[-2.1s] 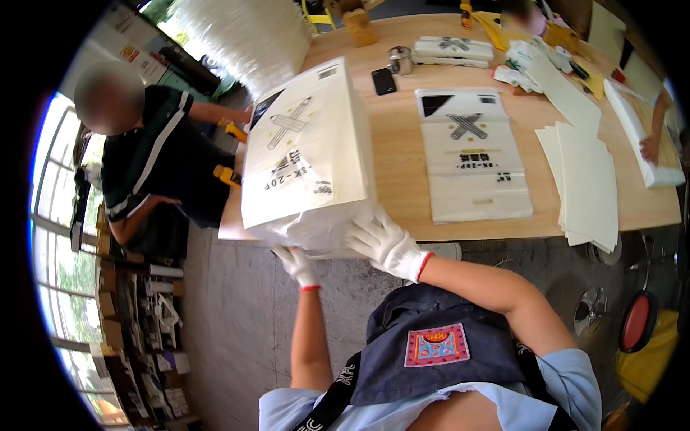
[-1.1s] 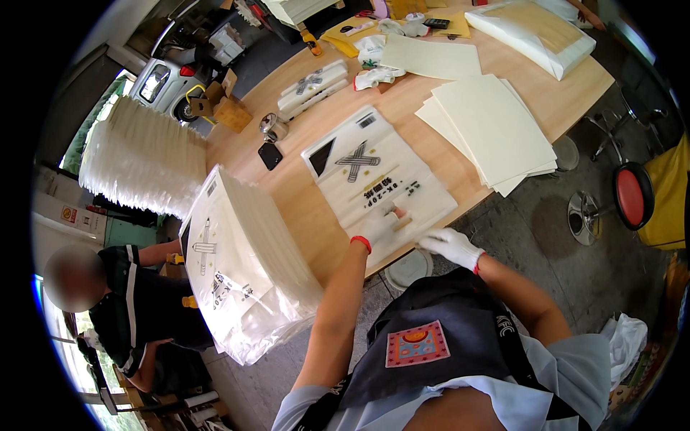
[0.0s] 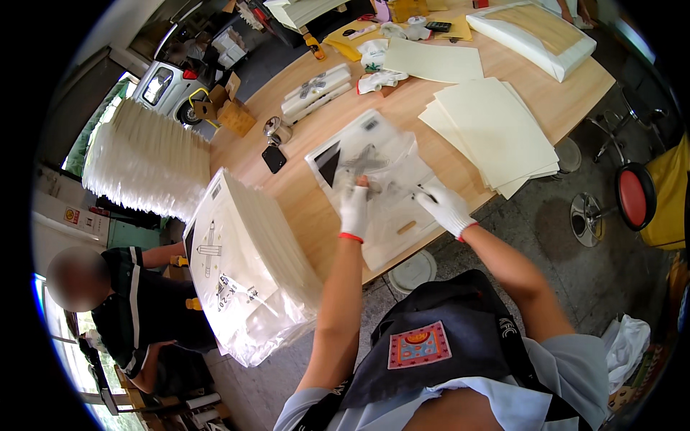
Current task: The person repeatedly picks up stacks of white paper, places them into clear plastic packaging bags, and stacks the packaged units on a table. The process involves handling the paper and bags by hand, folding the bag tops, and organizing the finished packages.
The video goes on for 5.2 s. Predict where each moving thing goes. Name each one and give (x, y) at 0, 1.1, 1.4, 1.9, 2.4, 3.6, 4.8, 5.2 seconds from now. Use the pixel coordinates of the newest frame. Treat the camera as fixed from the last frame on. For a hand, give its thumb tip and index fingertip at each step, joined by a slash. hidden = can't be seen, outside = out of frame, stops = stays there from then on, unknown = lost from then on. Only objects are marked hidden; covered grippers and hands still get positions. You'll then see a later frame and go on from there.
clear printed plastic bag: (383, 178) (362, 190) (385, 196) (392, 204) (343, 198) (382, 239) (284, 258) (222, 280)
stack of white paper: (498, 129) (498, 129) (497, 149) (466, 189) (418, 215) (389, 248) (282, 247) (218, 270)
left hand: (364, 176)/(370, 177) (422, 211)/(425, 201) (457, 195)/(462, 193) (472, 253)/(464, 210) (382, 227)/(380, 185) (364, 294)/(356, 299) (272, 323)/(272, 325) (221, 341)/(230, 338)
right hand: (418, 197)/(425, 197) (492, 183)/(498, 174) (479, 200)/(478, 192) (469, 218)/(467, 212) (458, 228)/(467, 223) (456, 255)/(465, 251) (377, 258)/(372, 262) (269, 279)/(294, 270)

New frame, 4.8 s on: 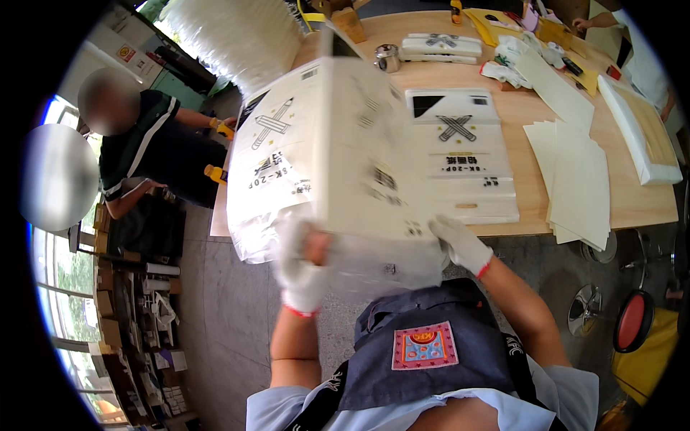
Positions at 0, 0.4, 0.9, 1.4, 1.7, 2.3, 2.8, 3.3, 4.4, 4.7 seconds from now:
clear printed plastic bag: (377, 167) (280, 156) (280, 147) stops
stack of white paper: (377, 156) (280, 145) stops
clear printed plastic bag: (461, 154) (461, 154) (466, 156) (463, 155) (467, 158) (483, 158) (483, 150) (459, 156) (478, 139) (474, 163)
stack of white paper: (580, 183) (580, 183) (580, 183) (580, 183) (580, 183) (580, 183) (582, 181) (524, 215) (471, 194) (479, 180)
left hand: (315, 228)/(314, 230) (224, 223)/(234, 224) (458, 212)/(455, 208) (455, 183)/(456, 187) (433, 123)/(439, 119) (504, 228)/(513, 221) (514, 212)/(521, 210) (485, 213)/(488, 193) (465, 212)/(484, 202) (493, 214)/(504, 209)
right hand: (431, 221)/(423, 223) (323, 182)/(350, 188) (458, 272)/(464, 272) (472, 217)/(471, 223) (469, 190)/(473, 204) (461, 198)/(464, 189) (557, 211)/(559, 215) (545, 240)/(536, 234) (473, 203)/(472, 191) (455, 217)/(458, 200)

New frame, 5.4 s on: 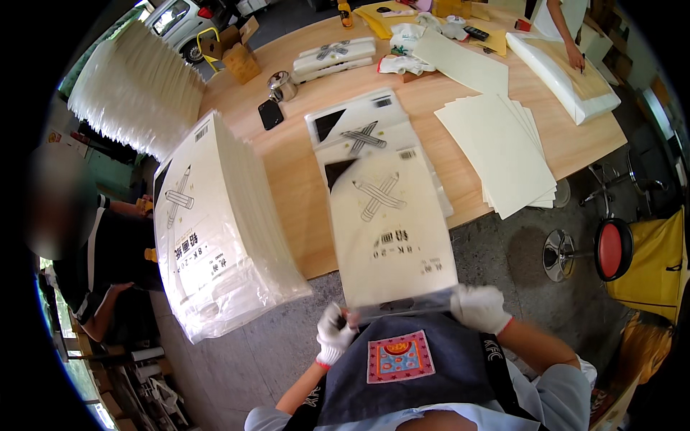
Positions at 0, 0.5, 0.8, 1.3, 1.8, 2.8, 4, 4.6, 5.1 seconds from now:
clear printed plastic bag: (390, 228) (385, 212) (380, 209) (190, 234) (194, 221) stops
stack of white paper: (390, 228) (384, 204) (378, 202) (185, 221) (192, 214) stops
clear printed plastic bag: (364, 131) (364, 131) (364, 131) (364, 131) (364, 131) (379, 164) (382, 181) (394, 195) (399, 151)
stack of white paper: (496, 151) (496, 151) (496, 151) (496, 151) (496, 151) (496, 151) (463, 198) (469, 200) (416, 207)
left hand: (356, 315)/(347, 319) (346, 312)/(340, 310) (360, 260)/(356, 256) (161, 297)/(169, 300) (382, 242)/(377, 239) (400, 176)/(412, 164) (433, 207)/(438, 197) (386, 161)/(390, 149) (416, 279)/(426, 269)
right hand: (456, 299)/(464, 299) (465, 288)/(471, 290) (428, 251)/(421, 246) (235, 243)/(260, 234) (401, 287)/(410, 281) (412, 190)/(411, 198) (489, 228)/(493, 218) (491, 244)/(497, 240) (436, 195)/(427, 189)

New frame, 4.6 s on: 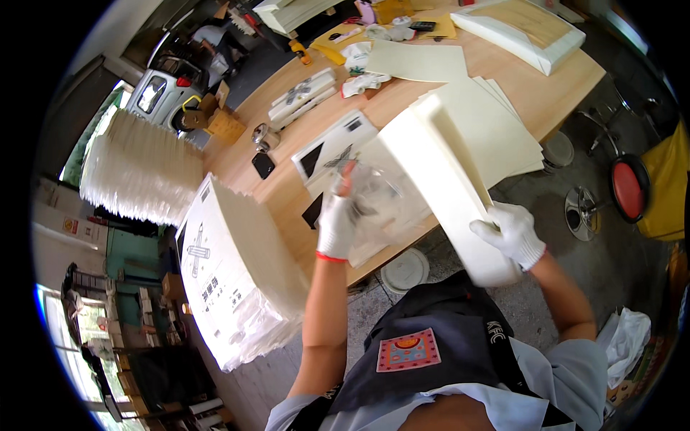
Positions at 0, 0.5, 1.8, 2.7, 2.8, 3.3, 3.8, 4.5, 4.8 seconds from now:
clear printed plastic bag: (367, 205) (359, 165) (385, 237) (375, 230) (369, 232) (208, 271) (223, 277) (212, 261) (212, 261)
stack of white paper: (451, 189) (405, 211) (384, 234) (372, 222) (364, 224) (202, 261) (216, 263) (211, 255) (211, 255)
clear printed plastic bag: (336, 149) (336, 149) (336, 149) (336, 149) (336, 149) (336, 149) (336, 149) (336, 149) (363, 183)
left hand: (351, 178)/(359, 166) (408, 275)/(413, 264) (376, 313)/(369, 319) (352, 298)/(354, 296) (352, 278)/(354, 277) (189, 328)/(192, 325) (214, 317)/(210, 310) (382, 275)/(380, 275) (395, 220)/(389, 218)
right hand: (476, 225)/(484, 219) (415, 194)/(408, 191) (460, 281)/(467, 279) (440, 257)/(438, 258) (462, 259)/(461, 265) (283, 236)/(286, 240) (249, 270)/(233, 244) (400, 287)/(399, 281) (430, 273)/(429, 268)

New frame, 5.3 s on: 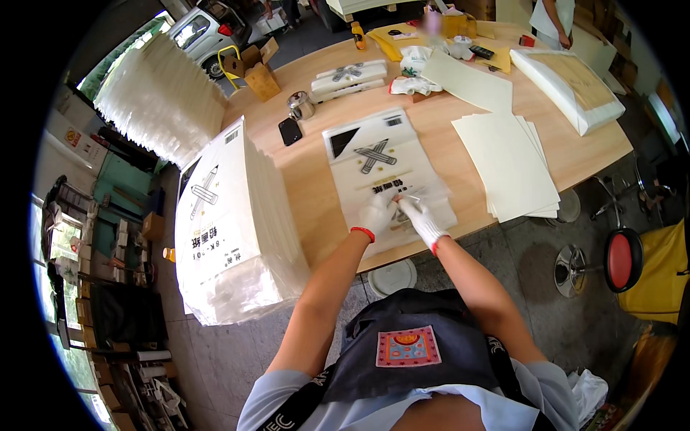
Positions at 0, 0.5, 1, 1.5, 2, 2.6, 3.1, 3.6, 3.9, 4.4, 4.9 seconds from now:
clear printed plastic bag: (385, 178) (399, 176) (406, 188) (411, 196) (406, 209) (359, 191) (389, 171) (396, 208) (399, 233) (392, 227) (208, 227)
stack of white paper: (505, 165) (505, 165) (510, 163) (496, 201) (482, 213) (432, 232) (403, 188) (398, 222) (400, 233) (392, 217) (205, 214)
left hand: (392, 200)/(396, 197) (431, 210)/(448, 198) (417, 214)/(421, 208) (451, 215)/(454, 213) (460, 263)/(464, 236) (415, 262)/(422, 238) (448, 242)/(464, 227) (362, 280)/(357, 279) (370, 322)/(360, 324) (354, 298)/(355, 299) (169, 290)/(173, 287)
right hand: (406, 206)/(402, 208) (419, 209)/(423, 215) (490, 228)/(493, 215) (471, 240)/(478, 229) (475, 234)/(476, 234) (449, 238)/(448, 238) (406, 218)/(409, 200) (457, 261)/(465, 265) (453, 309)/(460, 309) (465, 267)/(465, 266) (303, 237)/(308, 245)

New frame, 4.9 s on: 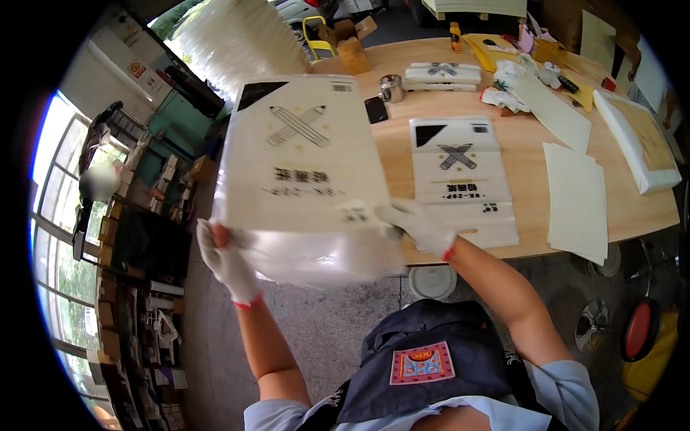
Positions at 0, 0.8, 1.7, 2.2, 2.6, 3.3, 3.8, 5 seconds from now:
clear printed plastic bag: (461, 181) (461, 181) (490, 184) (517, 177) (530, 187) (507, 205) (537, 219) (497, 195)
stack of white paper: (575, 201) (575, 201) (575, 201) (575, 201) (575, 201) (540, 234) (533, 245) (472, 232)
left hand: (221, 228)/(228, 226) (292, 262)/(280, 259) (461, 212)/(464, 213) (492, 203)/(506, 193) (494, 237)/(504, 229) (512, 234)/(512, 236) (517, 278)/(525, 248) (479, 267)/(484, 263)
right hand: (381, 213)/(381, 223) (345, 271)/(339, 251) (476, 236)/(475, 238) (493, 214)/(492, 221) (500, 240)/(503, 239) (532, 263)/(537, 257) (537, 258)/(531, 262) (489, 278)/(497, 253)

